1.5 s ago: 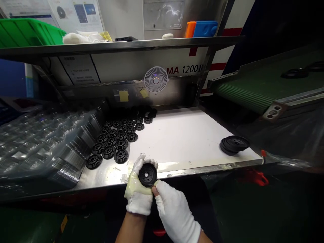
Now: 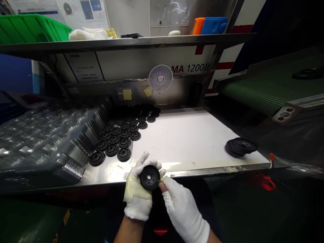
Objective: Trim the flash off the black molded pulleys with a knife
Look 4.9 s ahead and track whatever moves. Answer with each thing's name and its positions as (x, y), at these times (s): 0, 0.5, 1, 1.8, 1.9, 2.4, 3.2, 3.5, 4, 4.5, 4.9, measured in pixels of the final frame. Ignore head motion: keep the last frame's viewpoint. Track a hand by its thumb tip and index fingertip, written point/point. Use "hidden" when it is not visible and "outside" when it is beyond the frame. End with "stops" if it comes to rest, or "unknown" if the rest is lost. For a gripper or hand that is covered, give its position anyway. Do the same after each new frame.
black molded pulley: (150, 178) (150, 177) (149, 176) (151, 178) (150, 179) (146, 180) (148, 178) (148, 179) (159, 180) (159, 181) (155, 192)
white utility knife: (162, 182) (159, 185) (158, 185) (162, 182) (161, 183) (164, 184) (158, 193) (169, 186) (198, 196) (225, 194) (193, 175)
left hand: (146, 163)/(146, 154) (146, 161)/(147, 155) (144, 161)/(144, 161) (147, 164)/(148, 157) (146, 163)/(147, 159) (148, 166)/(148, 159) (146, 163)/(145, 161) (144, 159)/(144, 159) (151, 169)/(153, 157) (152, 167)/(162, 162) (151, 170)/(166, 178)
right hand: (163, 185)/(162, 193) (161, 188)/(160, 197) (159, 187)/(160, 196) (163, 186)/(163, 196) (162, 188)/(162, 197) (165, 185)/(167, 196) (160, 194)/(165, 203) (168, 186)/(171, 197) (193, 182)/(186, 174) (196, 182)/(193, 184) (172, 178)/(175, 194)

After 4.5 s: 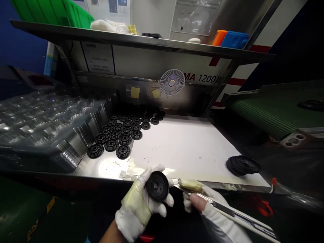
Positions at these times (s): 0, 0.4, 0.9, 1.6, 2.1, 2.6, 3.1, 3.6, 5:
black molded pulley: (157, 186) (144, 204) (138, 209) (137, 205) (137, 204) (141, 202) (142, 202) (147, 174) (149, 210)
white utility knife: (230, 213) (196, 187) (194, 190) (188, 188) (193, 191) (193, 191) (193, 191) (220, 208) (175, 201)
left hand: (153, 170)/(163, 167) (151, 173)/(166, 184) (151, 173)/(170, 204) (150, 173)/(168, 200) (151, 174)/(164, 202) (151, 174)/(168, 199) (151, 174)/(168, 196) (151, 176)/(154, 161) (163, 198)/(166, 194)
right hand: (198, 195)/(194, 195) (173, 186)/(174, 203) (169, 187)/(170, 213) (166, 189)/(167, 214) (165, 190)/(166, 211) (167, 189)/(166, 211) (168, 187)/(166, 212) (198, 184)/(191, 179) (187, 209)/(174, 193)

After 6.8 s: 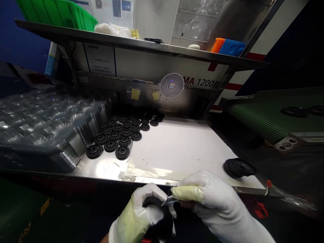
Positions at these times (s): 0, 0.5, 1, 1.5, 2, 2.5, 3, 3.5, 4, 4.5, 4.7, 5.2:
black molded pulley: (158, 215) (150, 195) (137, 141) stops
black molded pulley: (244, 167) (244, 167) (246, 166) (181, 165) (143, 173) (149, 176) (148, 177) (149, 177) (149, 177) (149, 179) (148, 177) (148, 176)
white utility knife: (173, 199) (188, 226) (252, 172) (189, 180) (165, 180) (157, 183) (160, 179) (160, 180) (159, 182) (160, 184) (153, 188) (154, 187)
left hand: (167, 211)/(171, 209) (156, 183)/(159, 180) (142, 154)/(149, 146) (162, 149)/(166, 146) (145, 158)/(145, 153) (149, 161)/(148, 157) (148, 161)/(148, 157) (148, 162)/(149, 155) (148, 163)/(149, 155) (149, 163)/(149, 158) (147, 162)/(146, 157) (147, 162)/(146, 154)
right hand: (185, 197)/(171, 196) (200, 224)/(186, 220) (253, 171)/(245, 169) (188, 179)/(180, 173) (168, 181)/(168, 191) (159, 185)/(159, 193) (162, 183)/(160, 191) (161, 183)/(159, 190) (161, 186)/(158, 191) (161, 188)/(158, 195) (157, 190)/(154, 198) (158, 190)/(155, 197)

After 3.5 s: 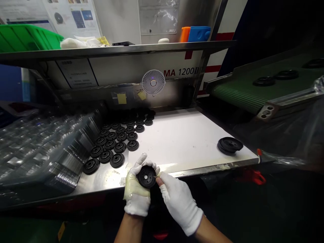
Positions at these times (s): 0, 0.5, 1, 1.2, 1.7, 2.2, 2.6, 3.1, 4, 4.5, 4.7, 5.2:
black molded pulley: (147, 177) (147, 177) (147, 178) (146, 176) (146, 176) (146, 179) (144, 181) (143, 185) outside (162, 165) (162, 163) (158, 164)
white utility knife: (158, 177) (158, 178) (159, 180) (153, 186) (154, 184) (156, 184) (153, 189) (175, 189) hidden (231, 164) (224, 162) (229, 175)
left hand: (143, 163)/(144, 155) (144, 164)/(144, 156) (144, 164)/(144, 158) (142, 163)/(141, 158) (142, 163)/(141, 155) (142, 165)/(143, 157) (141, 167)/(141, 159) (136, 170)/(139, 162) (175, 205)/(180, 187) (154, 149)/(160, 150) (154, 148)/(161, 151) (153, 151)/(159, 151)
right hand: (159, 179)/(159, 186) (160, 182)/(159, 188) (160, 184)/(159, 191) (156, 187)/(156, 195) (157, 186)/(157, 194) (158, 187)/(158, 195) (155, 192)/(155, 201) (179, 201)/(171, 180) outside (200, 158)/(194, 153) (196, 156)/(191, 156) (207, 159)/(200, 160)

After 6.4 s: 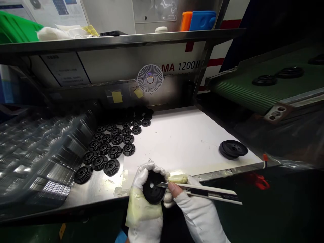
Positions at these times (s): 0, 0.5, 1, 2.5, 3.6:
left hand: (148, 169)/(152, 167) (148, 171)/(152, 169) (148, 170)/(152, 170) (145, 171)/(151, 172) (164, 187)/(161, 177)
right hand: (167, 183)/(167, 188) (168, 187)/(169, 195) unknown

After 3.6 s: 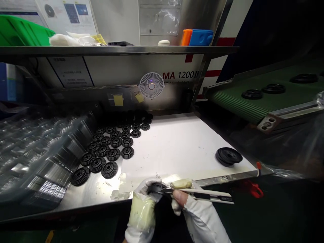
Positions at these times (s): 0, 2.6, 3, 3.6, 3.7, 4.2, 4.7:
black molded pulley: (156, 189) (139, 138) stops
black molded pulley: (252, 94) (210, 122) (154, 178) (146, 180) (147, 179) (146, 180) (146, 176)
white utility knife: (198, 194) (211, 118) (161, 161) (160, 177) (160, 178) (155, 186) (153, 186)
right hand: (176, 185)/(177, 189) (210, 115)/(204, 120) (164, 165)/(159, 163) (161, 179)/(160, 183) (161, 181)/(161, 185) (159, 186)/(158, 191) (156, 187)/(155, 193)

